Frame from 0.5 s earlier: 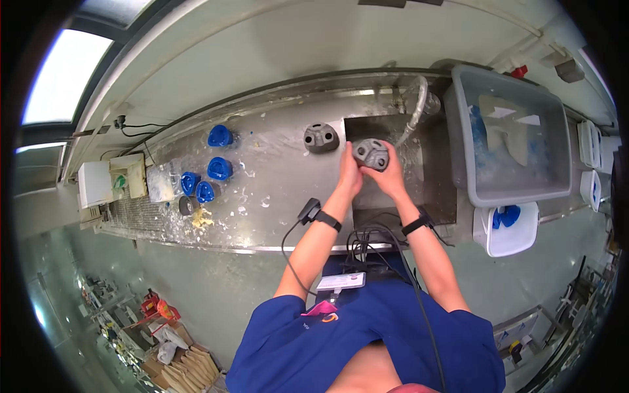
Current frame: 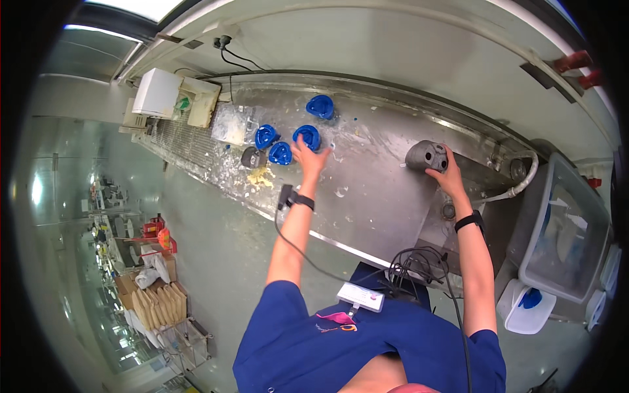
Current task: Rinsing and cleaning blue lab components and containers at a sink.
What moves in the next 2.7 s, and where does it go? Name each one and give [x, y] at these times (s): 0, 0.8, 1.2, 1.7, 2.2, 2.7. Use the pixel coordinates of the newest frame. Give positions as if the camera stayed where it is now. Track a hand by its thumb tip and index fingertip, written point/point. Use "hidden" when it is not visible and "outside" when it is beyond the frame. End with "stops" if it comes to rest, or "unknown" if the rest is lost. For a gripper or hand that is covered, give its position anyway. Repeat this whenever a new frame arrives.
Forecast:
gray component with round holes: [435, 157] [420, 152] stops
blue plastic cup-shaped container: [307, 138] [441, 205] [515, 212] [509, 192] [500, 205] [501, 197]
left hand: [328, 149]/[299, 135] [436, 178]/[448, 196] [497, 181]/[499, 192] [484, 164]/[477, 165] [492, 175]/[487, 179] [477, 164]/[477, 175]
right hand: [427, 171]/[441, 143] [426, 216]/[447, 180] [514, 196]/[512, 187] [497, 178]/[494, 172] [498, 187]/[488, 183] [503, 194]/[497, 188]

